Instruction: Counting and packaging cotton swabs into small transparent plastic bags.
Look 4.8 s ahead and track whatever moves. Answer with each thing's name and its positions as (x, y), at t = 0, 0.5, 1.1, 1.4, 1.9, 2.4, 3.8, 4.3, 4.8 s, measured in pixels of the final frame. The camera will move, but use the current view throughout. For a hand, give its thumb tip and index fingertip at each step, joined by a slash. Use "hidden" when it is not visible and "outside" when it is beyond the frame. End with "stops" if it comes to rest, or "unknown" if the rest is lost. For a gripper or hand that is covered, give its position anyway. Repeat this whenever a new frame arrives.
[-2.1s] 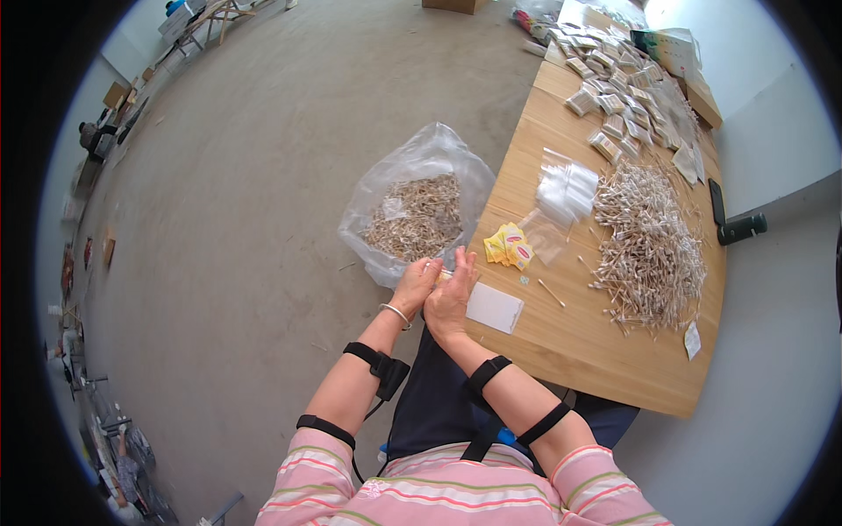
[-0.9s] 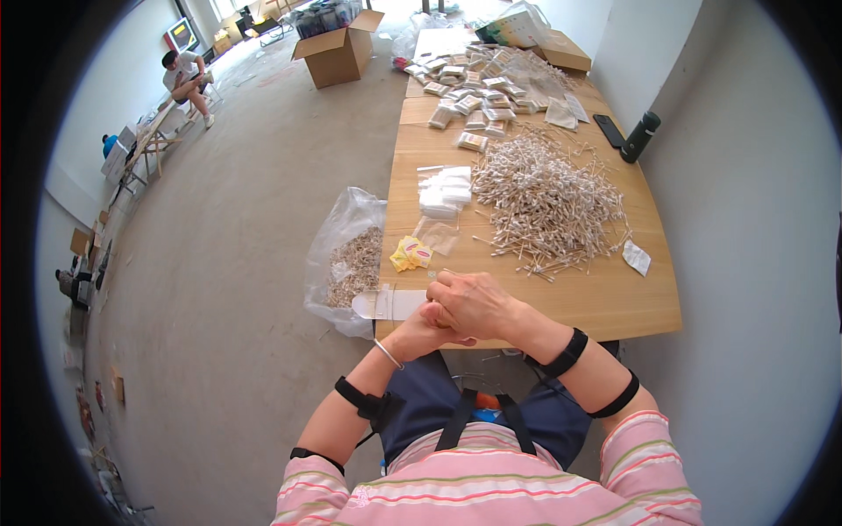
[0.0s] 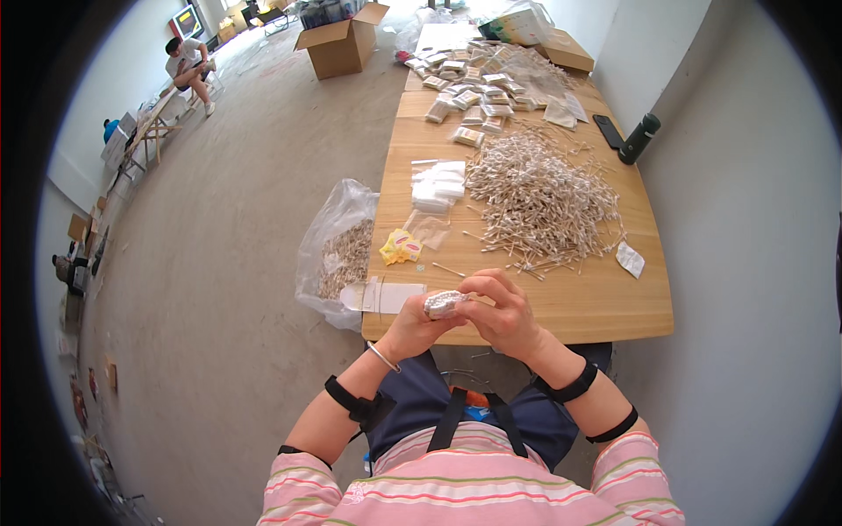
clear packet filled with cotton swabs: (445, 304) (444, 311) (442, 303) (439, 300) (438, 301) (443, 305) (462, 303) (460, 291) (460, 297)
left hand: (463, 318)/(468, 307) (458, 322)/(464, 308) (458, 318)/(465, 312) (461, 316)/(463, 312) (460, 315)/(463, 312) (456, 316)/(456, 302) (458, 295)/(457, 298) (460, 301)/(457, 287) (458, 305)/(456, 293)
right hand: (469, 313)/(464, 307) (471, 296)/(465, 280) (456, 313)/(449, 293) (457, 309)/(455, 297) (460, 308)/(455, 298) (455, 316)/(459, 308) (467, 298)/(471, 299) (468, 298)/(467, 288) (466, 304)/(462, 293)

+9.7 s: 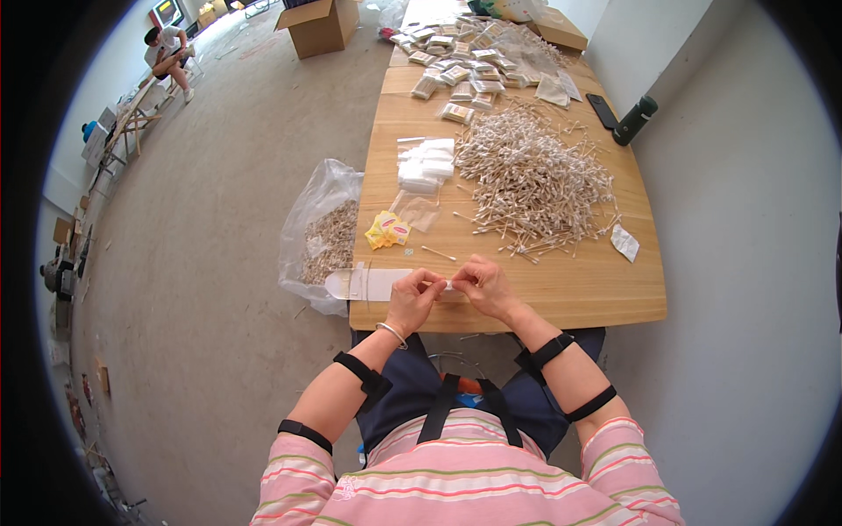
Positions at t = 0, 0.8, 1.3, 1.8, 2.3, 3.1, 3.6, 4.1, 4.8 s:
clear packet filled with cotton swabs: (449, 288) (451, 282) (451, 292) (452, 292) (453, 292) (439, 296) (463, 108) hidden hidden
small empty transparent plastic bag: (416, 212) (416, 212) (416, 212) (416, 212) (416, 212) (416, 212) (416, 212) (412, 207) (400, 265)
left hand: (443, 285)/(440, 281) (443, 281)/(441, 284) (450, 300)/(447, 286) (448, 296)/(448, 285) (443, 288)/(444, 288) (430, 295)/(429, 292) (408, 286)/(412, 287) (414, 293)/(414, 293) (400, 257)/(401, 257)
right hand: (454, 287)/(457, 285) (453, 286)/(453, 283) (458, 299)/(455, 287) (460, 295)/(454, 281) (460, 287)/(452, 287) (445, 293)/(447, 292) (485, 163)/(486, 161) (427, 223)/(434, 211) (415, 249)/(416, 251)

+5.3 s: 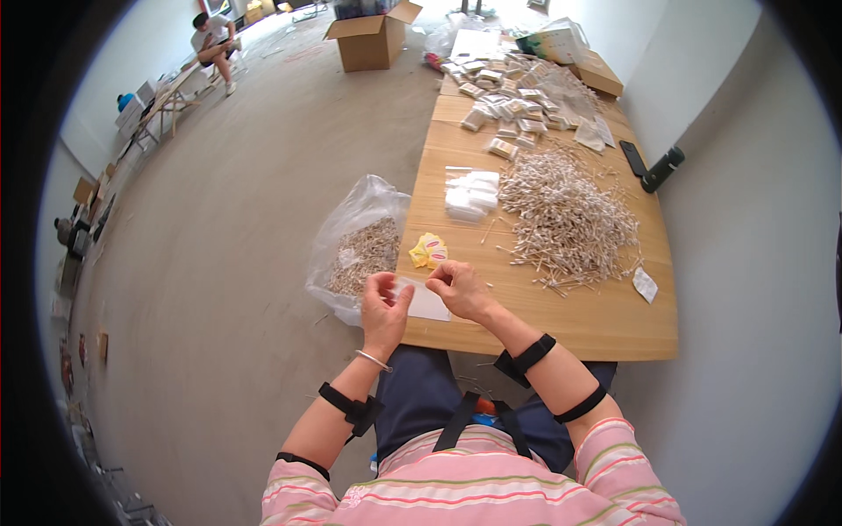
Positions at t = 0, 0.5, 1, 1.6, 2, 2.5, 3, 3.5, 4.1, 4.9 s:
small empty transparent plastic bag: (413, 292) (397, 263) (390, 269) (384, 267) (394, 274) (389, 263) (347, 275) (347, 286) (358, 284) (379, 297)
left hand: (406, 285)/(386, 276) (397, 285)/(400, 281) (390, 282)/(394, 281) (387, 274)/(398, 274) (393, 276)/(398, 288) (388, 283)/(392, 292) (354, 287)/(350, 293) (356, 293)/(357, 298) (364, 297)/(368, 301) (388, 307)/(378, 304)
right hand: (429, 285)/(432, 287) (409, 289)/(410, 289) (398, 287)/(405, 289) (399, 280)/(402, 282) (404, 266)/(408, 270) (396, 271)/(403, 270) (370, 276)/(375, 276) (371, 286)/(373, 287) (390, 284)/(385, 286) (390, 284)/(392, 284)

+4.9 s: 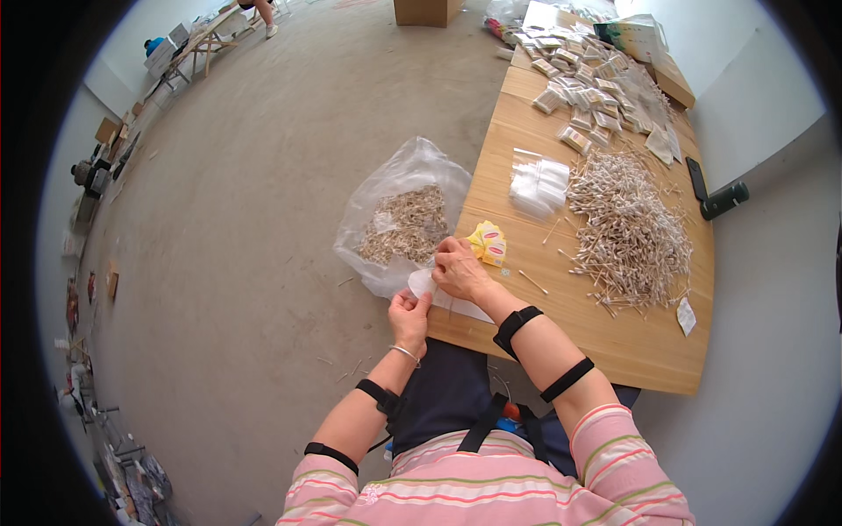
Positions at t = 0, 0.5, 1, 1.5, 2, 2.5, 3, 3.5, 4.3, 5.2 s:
small bunch of cotton swabs: hidden hidden hidden (553, 279) (552, 279) (561, 275) (565, 286) (548, 284) (553, 292) (541, 295)
single wooden cotton swab: (533, 281) (533, 281) (558, 280) hidden hidden hidden hidden hidden hidden hidden
left hand: (430, 292)/(418, 287) (425, 303)/(407, 268) (525, 313)/(536, 284) (542, 307)/(544, 304) (538, 307)/(544, 300) (528, 272)/(543, 261) (540, 289)/(544, 284) (541, 299)/(542, 277) (537, 297)/(540, 289) (532, 309)/(535, 294)
right hand: (436, 268)/(437, 267) (466, 271)/(466, 256) (554, 297)/(564, 281) (556, 292)/(571, 276) (564, 286)/(570, 267) (571, 295)/(591, 281) (586, 295)/(592, 282) (553, 291)/(556, 277) (576, 286)/(584, 278) (540, 304)/(541, 291)

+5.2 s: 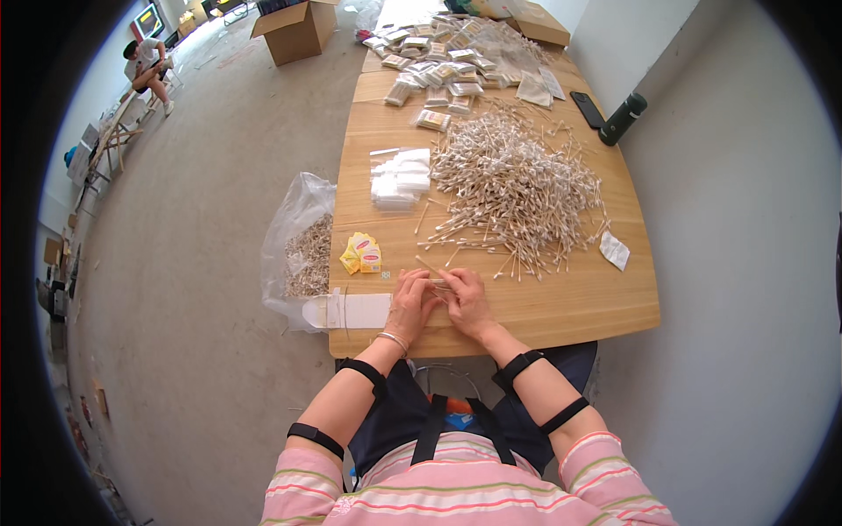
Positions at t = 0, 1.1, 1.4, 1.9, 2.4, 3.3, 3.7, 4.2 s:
small bunch of cotton swabs: (439, 284) (450, 290) (445, 291) (420, 299) (419, 295) (432, 289) (423, 290) (421, 291)
left hand: (436, 301)/(432, 286) (442, 300)/(440, 275) (436, 299)/(435, 274) (400, 281)/(400, 264) (398, 278)/(401, 262) (425, 303)/(410, 260) stops
right hand: (442, 293)/(437, 281) (474, 280)/(467, 268) (487, 260)/(491, 245) (417, 318)/(438, 269) (417, 332)/(432, 281) (505, 296)/(507, 290) (436, 276)/(434, 271) (436, 295)/(436, 292)

